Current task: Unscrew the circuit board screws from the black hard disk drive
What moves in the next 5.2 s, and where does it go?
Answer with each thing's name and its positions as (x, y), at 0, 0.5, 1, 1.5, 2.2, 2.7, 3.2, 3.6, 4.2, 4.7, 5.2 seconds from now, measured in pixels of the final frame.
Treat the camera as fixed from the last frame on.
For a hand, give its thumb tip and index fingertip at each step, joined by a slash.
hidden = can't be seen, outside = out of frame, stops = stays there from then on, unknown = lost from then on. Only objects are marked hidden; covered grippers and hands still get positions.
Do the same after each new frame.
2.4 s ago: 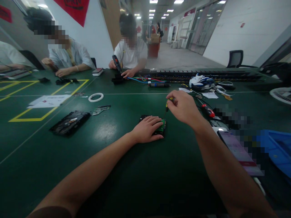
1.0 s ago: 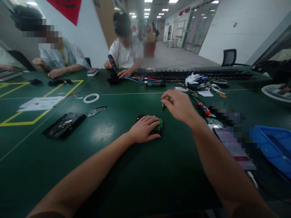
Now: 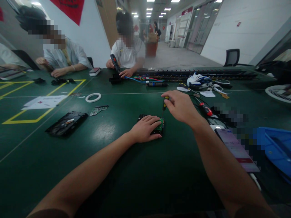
right hand: (166, 100)/(161, 98) (165, 100)/(165, 100) (166, 100)/(164, 97) (164, 102)/(167, 100) (165, 100)/(166, 100) (165, 100)/(162, 100) (166, 99)/(165, 98) (165, 99)/(164, 99) stops

